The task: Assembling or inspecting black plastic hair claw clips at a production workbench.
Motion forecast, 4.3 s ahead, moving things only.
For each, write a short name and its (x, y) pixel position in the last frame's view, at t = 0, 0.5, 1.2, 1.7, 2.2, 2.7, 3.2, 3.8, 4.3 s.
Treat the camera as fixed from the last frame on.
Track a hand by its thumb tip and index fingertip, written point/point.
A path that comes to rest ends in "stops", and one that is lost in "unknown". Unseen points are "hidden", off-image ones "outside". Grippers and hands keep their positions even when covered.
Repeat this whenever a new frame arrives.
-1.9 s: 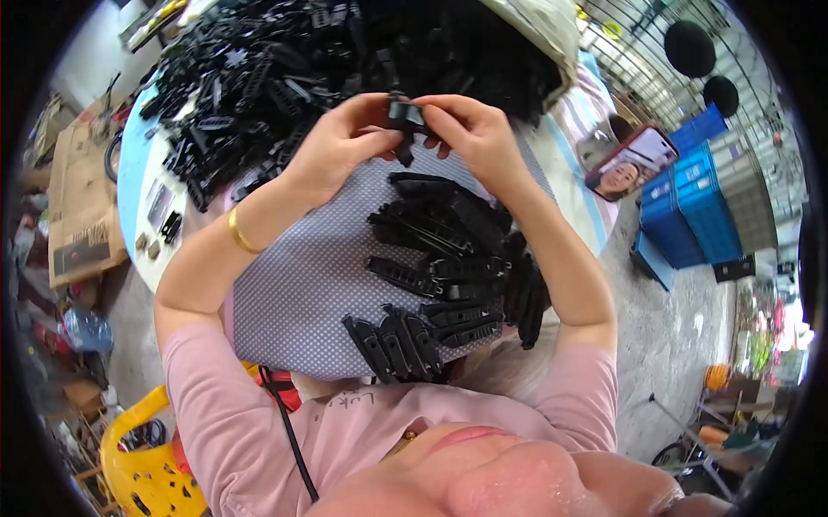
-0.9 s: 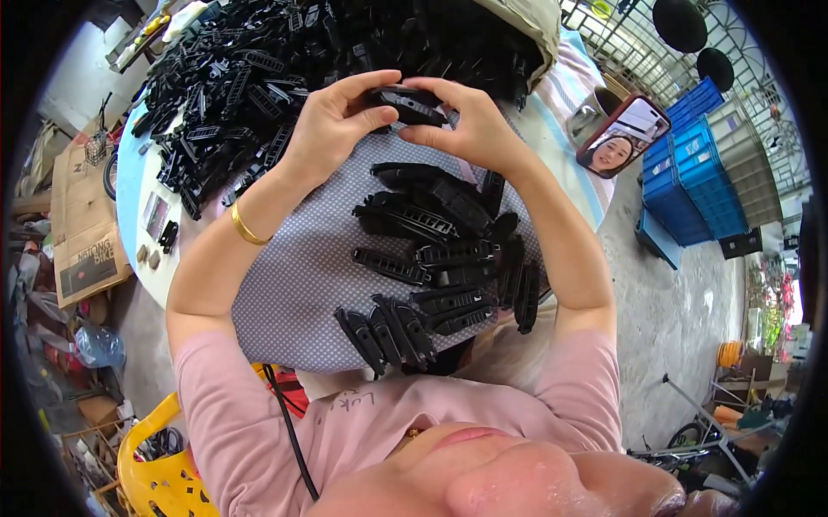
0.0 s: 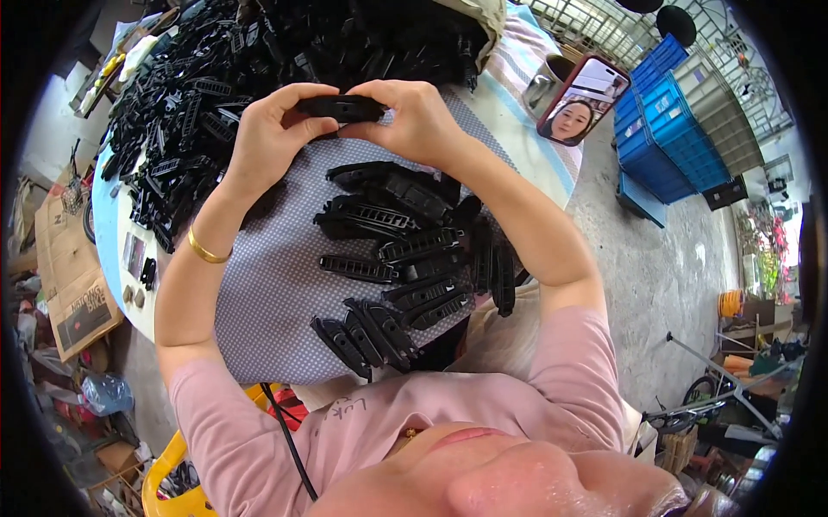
black plastic hair clip: (340, 109) (339, 107) (369, 151) (380, 162) (373, 162) stops
black plastic hair clip: hidden hidden hidden (456, 68) (384, 136) (353, 100) (344, 102) (342, 94) (356, 101)
left hand: (330, 126)/(335, 92) (327, 122)/(329, 94) (359, 147)/(363, 133) (364, 160)/(368, 150) (318, 139)/(316, 119) (330, 117)/(330, 91) (320, 99)/(335, 78) (333, 110)/(335, 79) (344, 116)/(342, 88)
right hand: (348, 131)/(347, 96) (353, 122)/(349, 95) (450, 53)/(460, 53) (444, 83)/(463, 65) (385, 145)/(373, 127) (361, 115)/(352, 84) (354, 111)/(349, 78) (352, 113)/(348, 83) (360, 119)/(349, 88)

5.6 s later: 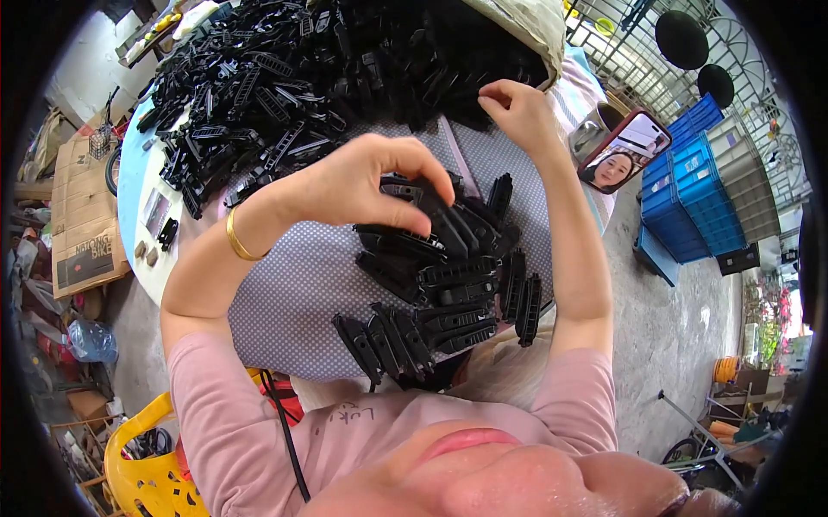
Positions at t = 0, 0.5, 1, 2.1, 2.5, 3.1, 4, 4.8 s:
black plastic hair clip: hidden hidden (407, 155) (400, 123) (394, 115) (400, 116) (424, 165) (424, 165)
black plastic hair clip: hidden hidden hidden hidden hidden hidden (464, 109) (404, 110)
left hand: (423, 228)/(444, 195) (380, 164)/(385, 138) (330, 125)/(329, 116) (384, 100)/(395, 106) (396, 130)/(402, 105) (388, 134)/(399, 98) (352, 82)/(359, 72) (385, 113)/(394, 87)
right hand: (483, 98)/(485, 87) (477, 133)/(484, 117) (426, 147)/(418, 136) (425, 126)/(417, 111) (416, 131)/(420, 95) (420, 137)/(423, 112) (465, 121)/(465, 99) (428, 119)/(422, 94)

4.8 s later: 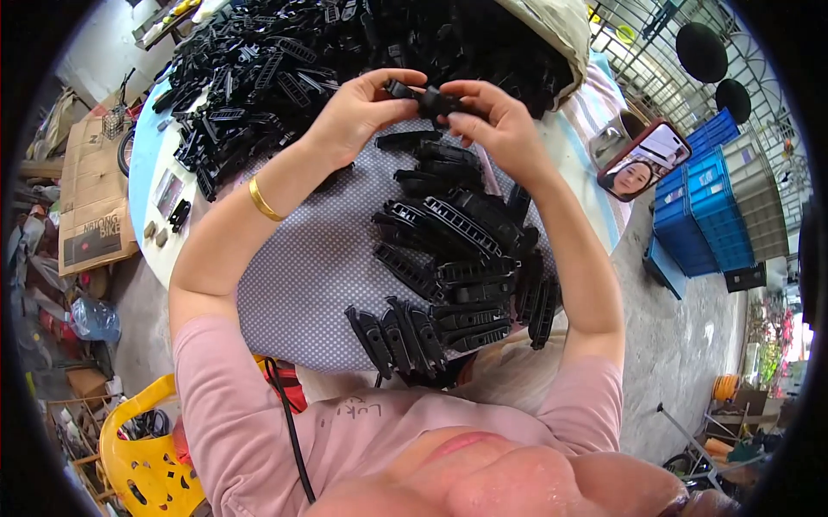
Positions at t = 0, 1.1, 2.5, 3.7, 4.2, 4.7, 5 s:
black plastic hair clip: (432, 102) (442, 108) (419, 137) hidden hidden hidden hidden
black plastic hair clip: hidden hidden (477, 122) (446, 116) (434, 120) (463, 154) (471, 220)
left hand: (412, 104)/(422, 79) (420, 116)/(435, 86) (403, 145)/(407, 121) (427, 136)/(440, 96) (416, 135)/(436, 103) (444, 170)/(468, 137) (448, 231)/(483, 197)
right hand: (456, 113)/(451, 88) (444, 139)/(455, 96) (468, 133)/(470, 110) (448, 139)/(447, 91) (440, 143)/(446, 111) (517, 77)/(515, 66) (512, 99)/(507, 85)

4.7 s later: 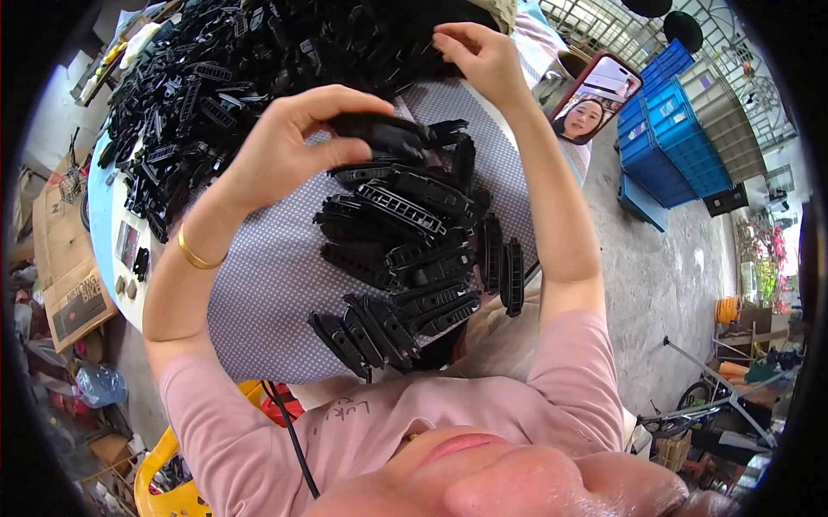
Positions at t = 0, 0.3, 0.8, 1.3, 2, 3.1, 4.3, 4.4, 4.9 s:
black plastic hair clip: (382, 134) (405, 199) (413, 201) (414, 200) (418, 192) stops
black plastic hair clip: hidden hidden hidden hidden (401, 91) (388, 88) (360, 93) (360, 93) (350, 99)
left hand: (364, 156)/(382, 116) (384, 217)/(410, 173) (389, 230)/(419, 170) (390, 228)/(415, 170) (276, 117)/(279, 97) (266, 55)/(275, 45) (325, 89)/(347, 84) (325, 88)/(347, 85) (329, 83)/(350, 85)
right hand: (433, 42)/(430, 32) (435, 65)/(428, 53) (400, 108)/(392, 85) (385, 125)/(387, 104) (384, 103)/(389, 86) (374, 105)/(374, 71) (382, 85)/(384, 60) (379, 86)/(381, 63) (362, 99)/(369, 84)

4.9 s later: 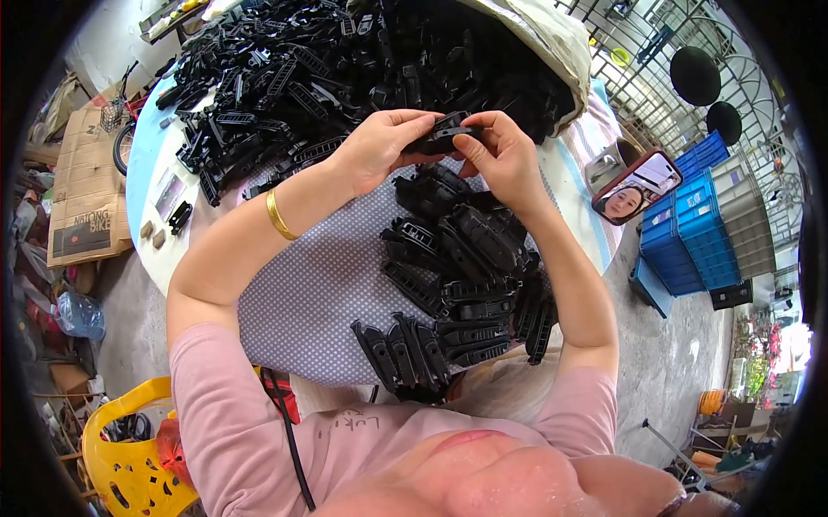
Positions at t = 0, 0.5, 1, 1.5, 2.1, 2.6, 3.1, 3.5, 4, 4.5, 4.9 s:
black plastic hair clip: (442, 134) (446, 131) (444, 138) (453, 149) (439, 177) (444, 198) stops
black plastic hair clip: hidden hidden hidden hidden hidden hidden (472, 157) (473, 161) (462, 146) (447, 124) (451, 120)
left hand: (429, 114)/(443, 121) (428, 96)/(446, 117) (433, 156)/(447, 117) (432, 159)/(453, 131) (431, 173)/(438, 152) (422, 167)/(433, 157) (373, 137)/(384, 121) (365, 116)/(380, 107) (384, 67)/(384, 64) (430, 118)/(443, 98) (447, 134)/(447, 103)
right hand: (455, 138)/(460, 125) (459, 139)/(472, 127) (453, 151)/(474, 107) (454, 168)/(461, 135) (507, 133)/(495, 116) (503, 135)/(490, 121) (473, 153)/(473, 135) (468, 169)/(466, 148) (472, 156)/(472, 139) (461, 135)/(451, 120) (456, 139)/(455, 114)

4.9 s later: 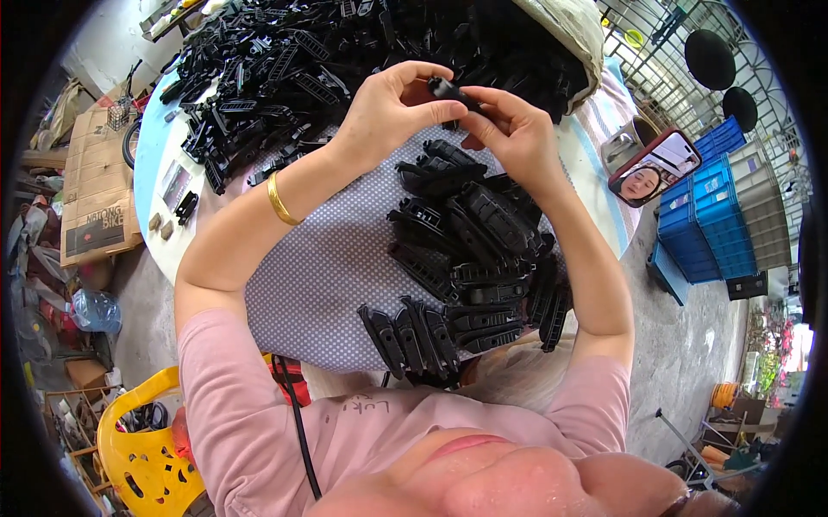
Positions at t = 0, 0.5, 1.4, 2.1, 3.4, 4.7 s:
black plastic hair clip: (453, 96) (461, 102) (469, 149) (469, 149) hidden hidden
black plastic hair clip: hidden hidden (456, 116) (457, 82) (451, 100) hidden
left hand: (452, 112)/(451, 80) (452, 117)/(455, 86) (365, 129)/(370, 110) (408, 69)/(418, 68) (441, 110)/(447, 77) (449, 229)/(450, 225)
right hand: (462, 117)/(460, 92) (459, 131)/(465, 101) (450, 123)/(449, 109) (480, 96)/(472, 93) (450, 125)/(459, 85) (521, 175)/(486, 179)

